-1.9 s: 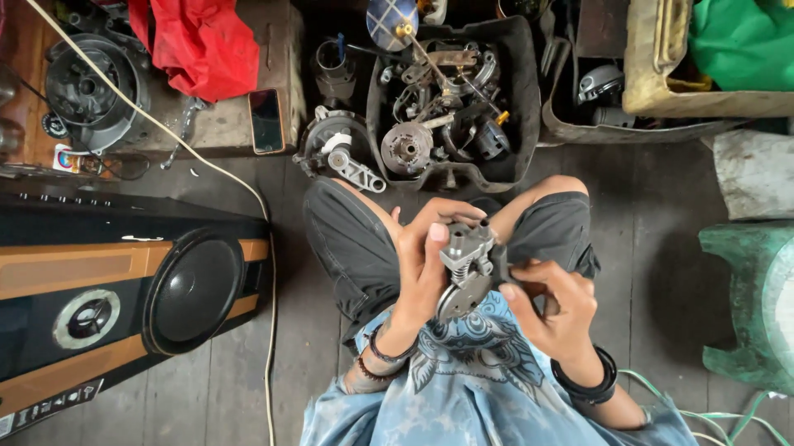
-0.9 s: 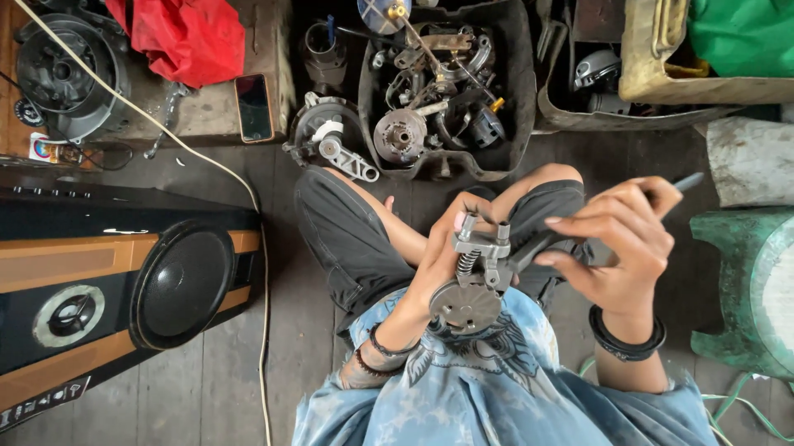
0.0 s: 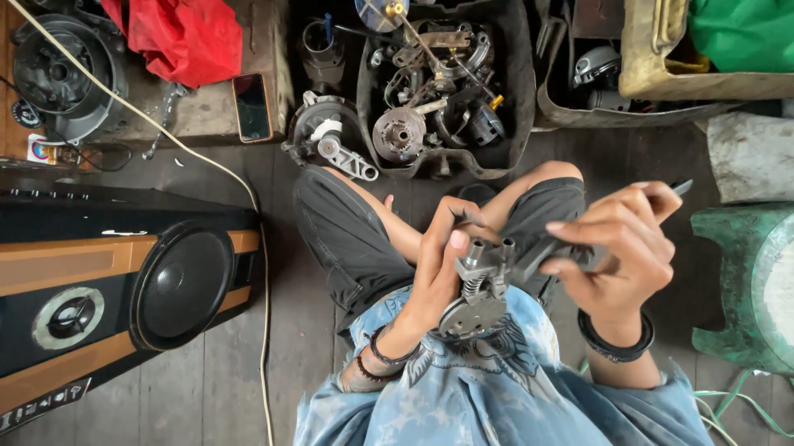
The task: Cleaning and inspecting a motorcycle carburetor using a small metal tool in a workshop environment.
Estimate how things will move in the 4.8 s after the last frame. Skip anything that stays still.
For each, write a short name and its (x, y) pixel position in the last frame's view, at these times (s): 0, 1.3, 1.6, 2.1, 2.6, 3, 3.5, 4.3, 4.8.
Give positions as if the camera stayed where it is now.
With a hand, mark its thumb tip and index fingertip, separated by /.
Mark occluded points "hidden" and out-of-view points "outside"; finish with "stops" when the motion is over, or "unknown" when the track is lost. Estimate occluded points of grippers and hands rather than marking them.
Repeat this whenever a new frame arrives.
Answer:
silver metal carburetor: (479, 287) (471, 265) (471, 251) (460, 277) (446, 270) (434, 255) (361, 236) (397, 252) (403, 256)
dark cleaning brush: (583, 235) (545, 253) (544, 256) (574, 251) (505, 283) (491, 270) (442, 284) (444, 128) hidden
left hand: (461, 230)/(480, 222) (457, 238)/(455, 215) (465, 227)/(448, 204) (444, 292)/(442, 242) (435, 291)/(418, 242) (403, 243)/(417, 213) (389, 209)/(327, 196) (343, 228)/(388, 195) (361, 238)/(390, 214)
right hand: (528, 262)/(554, 236) (499, 293)/(522, 258) (482, 288)/(510, 261) (525, 266)/(541, 226) (478, 312)/(488, 273) (494, 282)/(490, 256) (444, 295)/(445, 289) (435, 134)/(446, 111) (409, 166)/(408, 154)

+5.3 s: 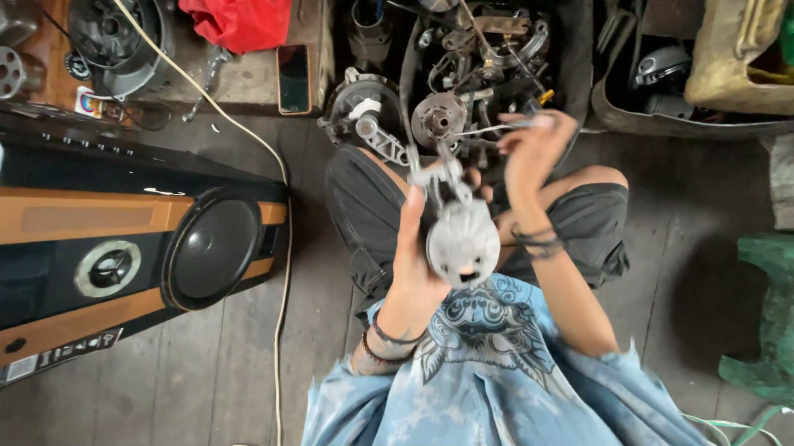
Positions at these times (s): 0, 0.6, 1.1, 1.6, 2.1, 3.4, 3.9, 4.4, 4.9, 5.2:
silver metal carburetor: (455, 221) (480, 259) (515, 286) (531, 264) (513, 241) (536, 265) (521, 262) (530, 275) (521, 268) (531, 276)
thin blue-handled screwdriver: (506, 126) outside (736, 390) (682, 264) (673, 287) (673, 269) (703, 308) (700, 288) (731, 318) (715, 346)
left hand: (410, 186)/(463, 165) (439, 204)/(512, 187) (482, 243)/(541, 192) (497, 214)/(541, 164) (471, 198)/(512, 150) (506, 219)/(550, 180) (482, 214)/(532, 174) (504, 227)/(551, 190) (490, 224)/(534, 182) (502, 235)/(546, 193)
right hand: (554, 122)/(547, 109) outside/(774, 331) (695, 391)/(713, 355) (700, 267)/(667, 256) (677, 296)/(657, 274) (680, 274)/(644, 278) (721, 319)/(688, 293) (707, 287)/(673, 281) (759, 325)/(718, 302) (715, 359)/(696, 325)

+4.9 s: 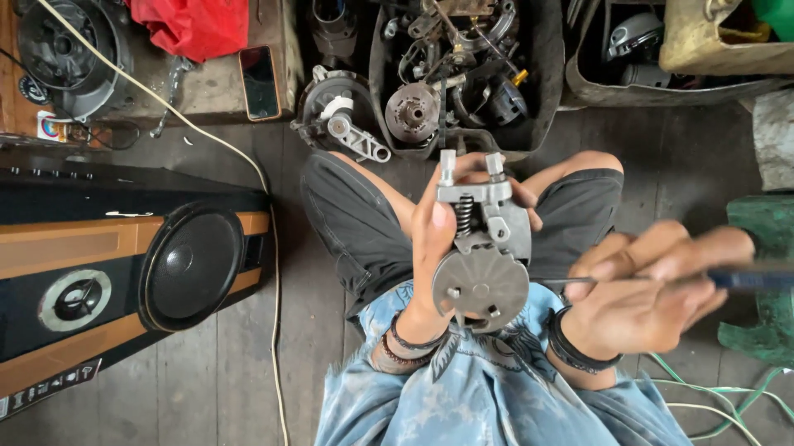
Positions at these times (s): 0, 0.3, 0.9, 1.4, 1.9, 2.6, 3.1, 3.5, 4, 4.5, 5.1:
silver metal carburetor: (481, 249) (491, 256) (485, 248) (503, 253) (488, 247) (511, 243) (482, 221) (504, 233) (486, 240) (489, 254) (485, 273)
thin blue-handled screwdriver: (689, 280) (674, 310) (645, 247) (635, 245) (638, 264) (620, 199) (639, 262) (623, 228) (665, 333) (654, 252) (694, 352)
left hand: (444, 207)/(489, 159) (455, 217)/(501, 169) (445, 204)/(492, 158) (467, 204)/(521, 166) (446, 197)/(498, 153) (487, 203)/(520, 156) (431, 178)/(480, 133) (468, 183)/(516, 146) (453, 184)/(528, 166) (457, 207)/(519, 174) (430, 250)/(487, 193)
right hand: (714, 284)/(677, 264) (673, 323)/(656, 290) (668, 246)/(627, 245) (641, 249)/(611, 254) (638, 278)/(612, 263) (638, 195)/(604, 221) (635, 274)/(614, 256) (641, 235)/(605, 240) (655, 338)/(658, 308) (686, 250)/(642, 253) (704, 361)/(694, 322)

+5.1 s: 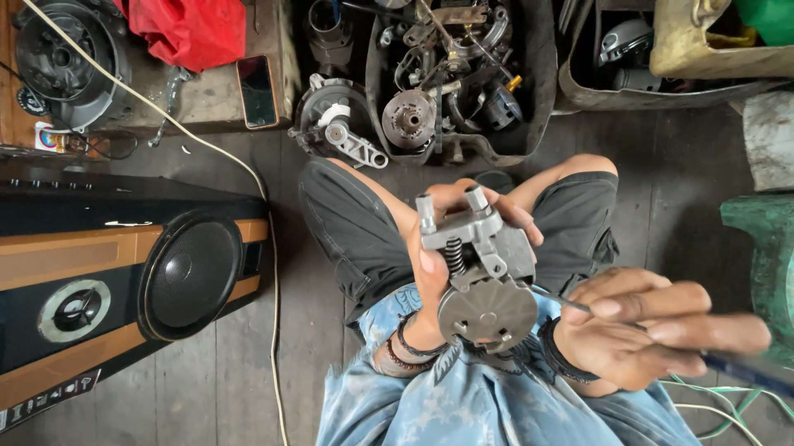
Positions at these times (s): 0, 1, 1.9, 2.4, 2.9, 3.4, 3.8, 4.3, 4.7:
silver metal carburetor: (481, 275) (480, 264) (477, 256) (478, 269) (485, 282) (479, 254) (486, 269) (495, 277) (499, 294)
thin blue-handled screwdriver: (689, 351) (623, 270) (622, 282) (612, 239) (620, 248) (633, 265) (626, 271) (652, 301) (628, 266)
left hand: (426, 253)/(481, 197) (439, 231)/(483, 187) (441, 213)/(487, 177) (446, 233)/(499, 191) (461, 253)/(501, 205) (440, 216)/(484, 174) (458, 228)/(507, 190) (478, 244)/(517, 199) (483, 269)/(512, 218)
right hand: (698, 360)/(688, 321) (629, 269)/(598, 261) (609, 283)/(593, 270) (626, 232)/(595, 237) (620, 247)/(591, 247) (645, 261)/(617, 253) (629, 270)/(602, 263) (654, 300)/(627, 288) (629, 268)/(600, 261)

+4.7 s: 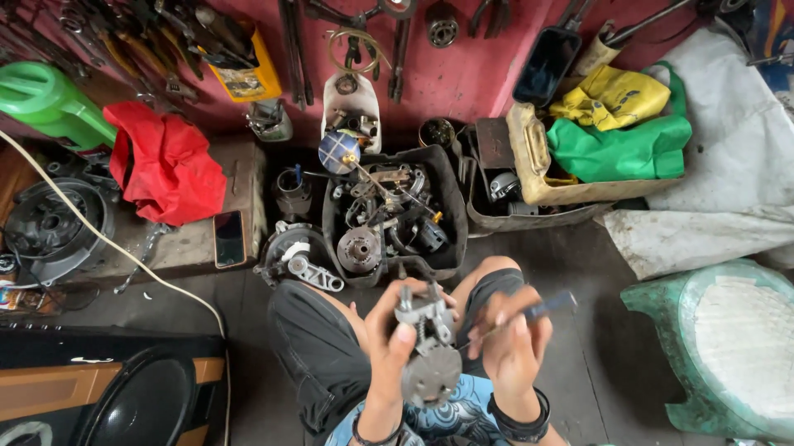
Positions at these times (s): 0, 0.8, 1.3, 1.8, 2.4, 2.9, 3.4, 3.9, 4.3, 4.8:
silver metal carburetor: (429, 349) (415, 336) (445, 350) (427, 334) (441, 340) (429, 333) (412, 331) (418, 338) (415, 328) (418, 328)
thin blue-handled screwdriver: (521, 317) (519, 332) (514, 316) (518, 324) (517, 314) (524, 331) (515, 365) (523, 327) (527, 351) (519, 294)
left hand: (411, 327)/(429, 291) (379, 300)/(415, 273) (435, 324)/(451, 295) (400, 302)/(429, 273) (427, 306)/(451, 285) (407, 299)/(430, 275) (381, 302)/(399, 271) (388, 309)/(412, 280) (386, 307)/(404, 271) (384, 299)/(415, 269)
right hand: (520, 317)/(504, 319) (528, 329)/(511, 326) (516, 312)/(499, 320) (529, 320)/(508, 323) (522, 311)/(503, 316) (524, 332)/(506, 329) (507, 367)/(498, 354) (526, 326)/(509, 323) (512, 354)/(515, 336) (519, 288)/(508, 293)

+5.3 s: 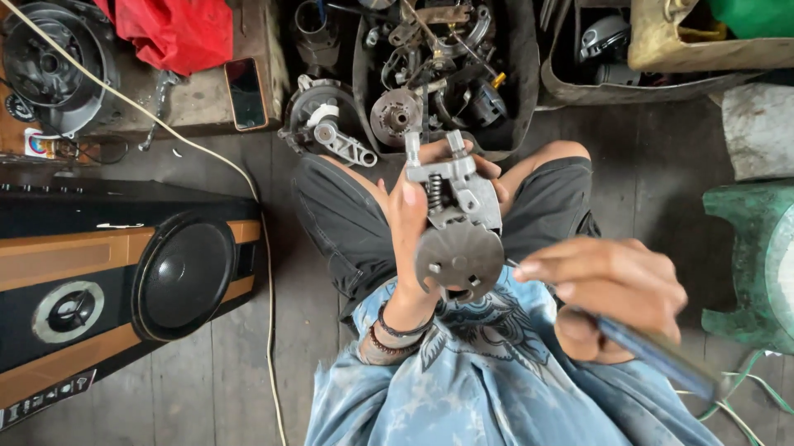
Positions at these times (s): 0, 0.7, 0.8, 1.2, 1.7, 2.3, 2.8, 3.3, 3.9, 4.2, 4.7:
silver metal carburetor: (458, 225) (446, 240) (439, 240) (423, 245) (341, 244) (355, 229) (351, 218) stops
thin blue-handled screwdriver: (602, 325) (606, 207) (607, 209) (635, 218) (680, 193) (657, 116) (586, 118) (575, 125) (563, 142) (586, 121) (569, 126)
left hand: (412, 184)/(463, 147) (406, 192)/(460, 154) (394, 191)/(449, 154) (372, 195)/(437, 162) (279, 208)/(328, 162) (294, 192)/(353, 152) (289, 182)/(348, 140) (293, 183)/(352, 142) (292, 186)/(351, 145) (296, 185)/(354, 144) (297, 181)/(356, 142)
right hand: (561, 318)/(567, 290) (625, 195)/(595, 205) (639, 194)/(610, 198) (680, 203)/(641, 208) (720, 194)/(685, 188) (645, 116)/(659, 125) (588, 123)/(588, 116) (575, 131)/(576, 116) (562, 145)/(567, 134) (580, 114)/(571, 120) (570, 127)/(555, 134)

